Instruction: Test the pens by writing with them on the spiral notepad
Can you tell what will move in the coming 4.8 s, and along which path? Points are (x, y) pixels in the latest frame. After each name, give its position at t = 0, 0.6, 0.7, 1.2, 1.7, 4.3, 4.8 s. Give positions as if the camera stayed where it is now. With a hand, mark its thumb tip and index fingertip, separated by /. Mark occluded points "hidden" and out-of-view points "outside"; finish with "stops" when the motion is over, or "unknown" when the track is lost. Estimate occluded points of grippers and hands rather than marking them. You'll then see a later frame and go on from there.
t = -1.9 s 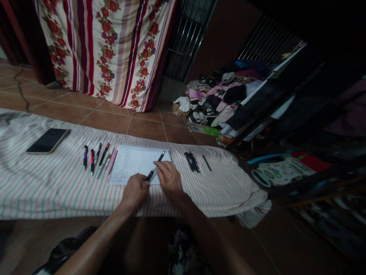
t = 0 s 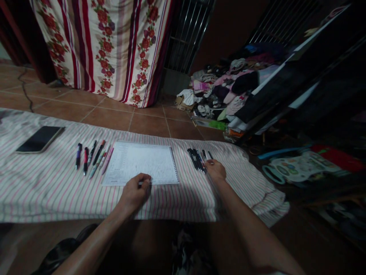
right hand: (206, 163)/(207, 163) (204, 162)/(204, 162) (203, 162)/(204, 162) (206, 161)/(204, 163) (208, 157)/(208, 157) (80, 163)/(88, 163) (82, 161)/(88, 162)

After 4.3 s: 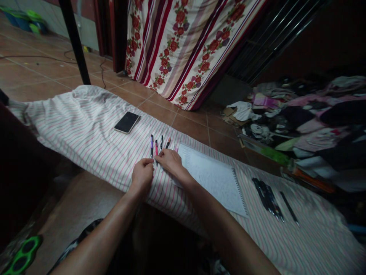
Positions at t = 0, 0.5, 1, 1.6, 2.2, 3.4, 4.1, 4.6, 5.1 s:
red and black pen: (156, 150) (155, 148) (168, 154) (188, 167) (197, 173) (206, 181) stops
right hand: (156, 156)/(159, 158) (158, 155)/(159, 157) (168, 157)/(169, 162) (190, 172)/(190, 178) (223, 183)/(218, 185) (226, 184)/(222, 185) (224, 181)/(222, 186) (225, 184)/(218, 179) (221, 181)/(220, 181)

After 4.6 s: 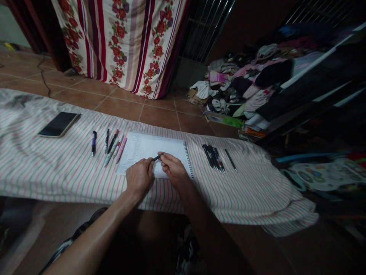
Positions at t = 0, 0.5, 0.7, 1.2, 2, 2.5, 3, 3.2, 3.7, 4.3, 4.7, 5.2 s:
small pen tip cone: hidden hidden hidden hidden hidden hidden hidden hidden (162, 156) (179, 153) (189, 154) (190, 152)
right hand: (160, 156)/(159, 153) (158, 154)/(160, 155) (159, 154)/(160, 153) (159, 155)/(160, 153) (158, 154)/(160, 158) (158, 154)/(160, 158) (160, 154)/(161, 156) (160, 154)/(162, 155) (165, 154)/(166, 154) (178, 155)/(179, 153) (187, 157)/(187, 154) (193, 154)/(190, 151)

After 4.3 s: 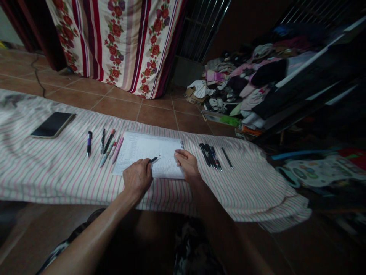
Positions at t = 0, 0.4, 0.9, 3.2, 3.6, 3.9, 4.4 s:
small pen tip cone: (176, 152) (186, 153) (187, 151) hidden (185, 154) stops
right hand: (175, 154)/(176, 152) (184, 156)/(184, 153) (189, 153)/(187, 151) (172, 154)/(171, 156) (157, 155)/(158, 158) stops

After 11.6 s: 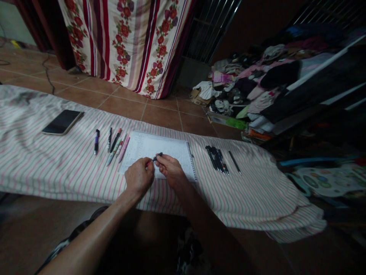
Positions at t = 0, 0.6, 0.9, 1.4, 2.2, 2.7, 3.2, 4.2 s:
black rubber pen grip: (158, 157) (165, 154) (169, 153) (174, 151) hidden hidden (193, 154) (193, 154)
right hand: (156, 156)/(157, 157) (161, 154)/(163, 154) (165, 153)/(168, 153) (170, 152)/(172, 151) unknown

